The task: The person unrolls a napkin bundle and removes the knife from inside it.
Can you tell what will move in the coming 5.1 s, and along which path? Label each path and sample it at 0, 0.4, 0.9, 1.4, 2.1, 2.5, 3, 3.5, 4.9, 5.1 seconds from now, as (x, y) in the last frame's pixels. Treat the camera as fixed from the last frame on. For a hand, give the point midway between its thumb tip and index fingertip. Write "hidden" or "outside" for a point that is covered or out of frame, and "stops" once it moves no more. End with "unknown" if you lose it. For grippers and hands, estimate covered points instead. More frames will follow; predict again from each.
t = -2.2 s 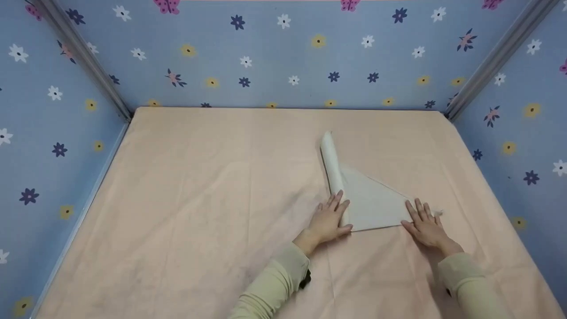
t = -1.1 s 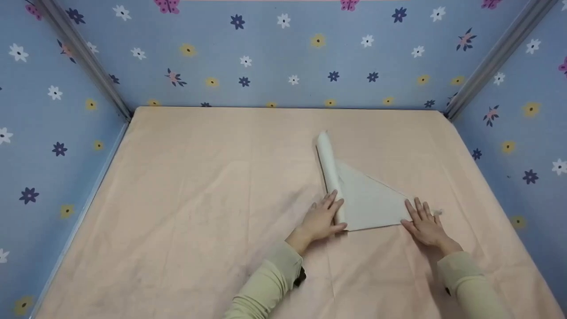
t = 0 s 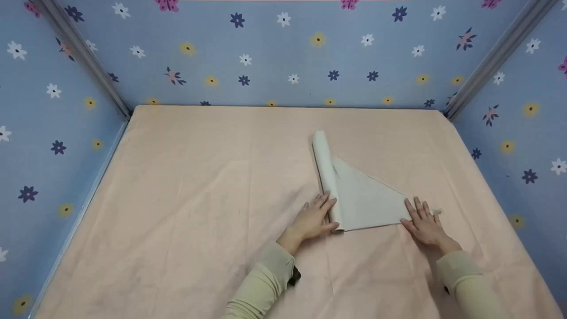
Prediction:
left hand: (330, 207) (331, 204) (338, 203) (342, 202) (347, 202) (344, 204) (340, 206) (338, 206) unknown

